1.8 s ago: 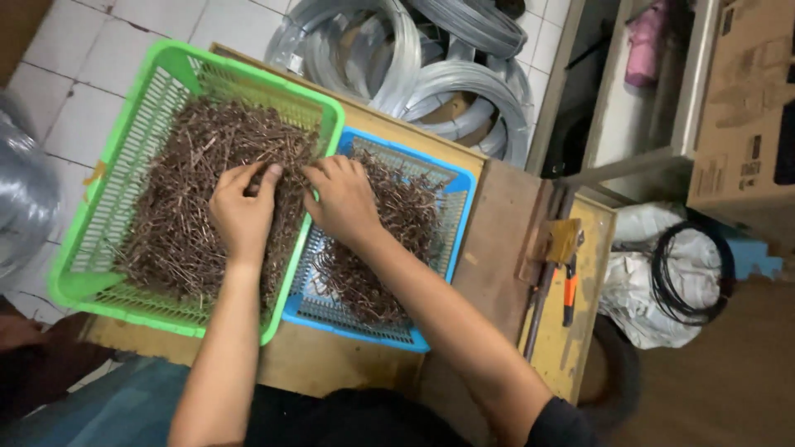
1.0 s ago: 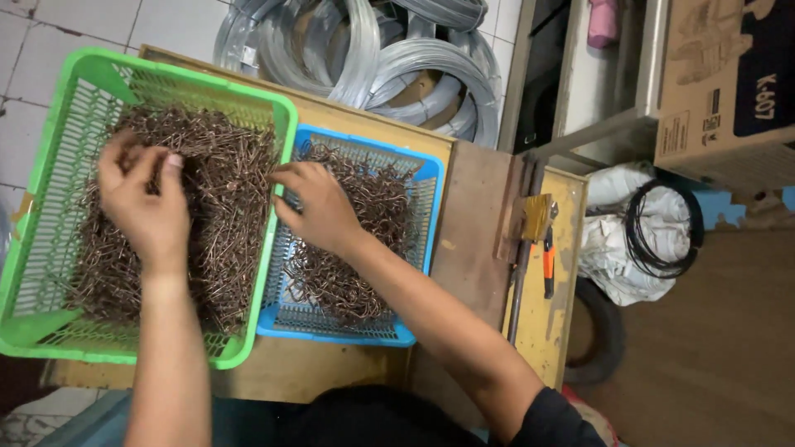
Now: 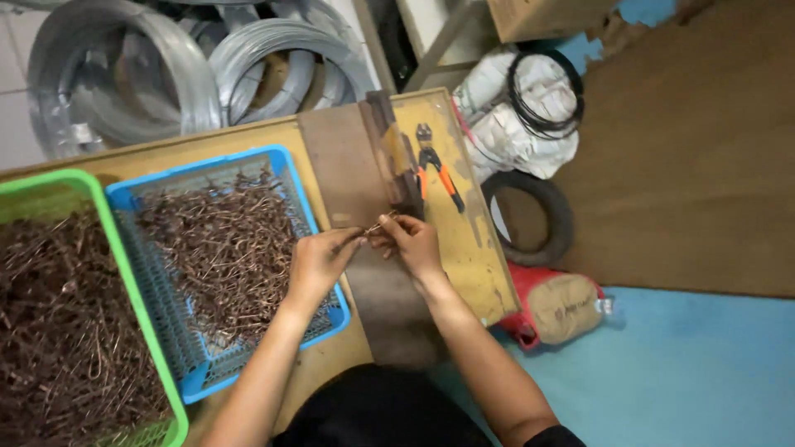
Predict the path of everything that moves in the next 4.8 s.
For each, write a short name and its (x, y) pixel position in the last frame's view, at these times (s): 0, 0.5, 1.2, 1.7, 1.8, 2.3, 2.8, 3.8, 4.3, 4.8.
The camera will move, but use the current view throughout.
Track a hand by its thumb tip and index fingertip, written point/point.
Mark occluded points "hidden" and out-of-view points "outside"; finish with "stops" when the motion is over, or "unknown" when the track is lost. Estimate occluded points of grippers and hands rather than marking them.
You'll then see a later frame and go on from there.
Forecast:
small bent copper wire piece: (376, 227) (390, 210) (377, 171) (379, 169) (379, 168) (385, 168) (386, 159) (394, 160) hidden hidden
long metal press lever: (414, 211) (440, 248) (441, 265) (455, 265) (463, 262) (467, 260) (457, 264) (441, 266) (439, 253) (435, 248)
left hand: (362, 241)/(365, 229) (374, 218)/(376, 212) (362, 179)/(362, 177) (364, 176)/(363, 175) (364, 176)/(363, 175) (381, 171)/(381, 171) (387, 164)/(387, 163) stops
right hand: (380, 218)/(381, 226) (421, 236)/(435, 227) (430, 270)/(441, 270) (446, 266)/(457, 268) (455, 257)/(465, 260) (454, 257)/(464, 261) (446, 262)/(457, 263) (439, 259)/(430, 280) (440, 250)/(442, 294) (435, 254)/(438, 295)

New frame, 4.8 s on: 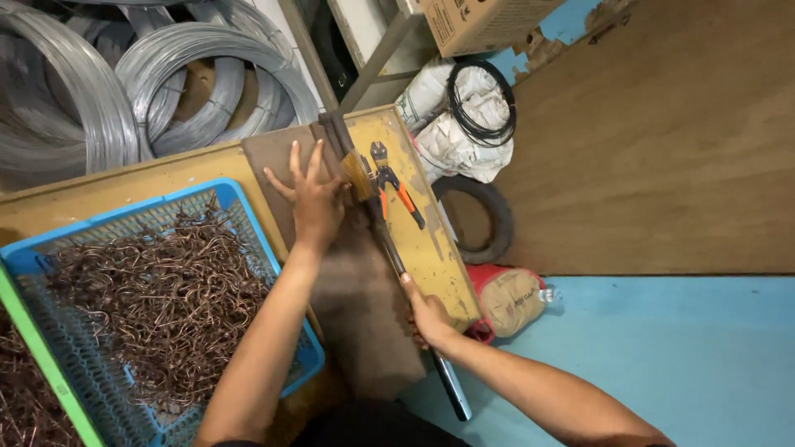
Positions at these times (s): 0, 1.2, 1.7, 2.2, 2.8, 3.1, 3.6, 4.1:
small bent copper wire piece: hidden hidden hidden hidden (352, 201) (356, 203) (362, 228) hidden
long metal press lever: (402, 273) (393, 264) (395, 267) (405, 276) (446, 296) (470, 300) (449, 301) (407, 310)
left hand: (347, 189)/(345, 184) (353, 183)/(347, 194) (327, 196)/(363, 163) (341, 190)/(354, 180) (351, 197)/(350, 196) (351, 211)/(348, 205) (353, 233)/(351, 229) (264, 344)/(263, 342)
right hand: (401, 278)/(407, 317) (401, 277)/(411, 314) (401, 278)/(408, 316) (403, 277)/(408, 315) (427, 286)/(434, 310) (443, 274)/(447, 303) (427, 294)/(434, 311) (395, 309)/(409, 330)

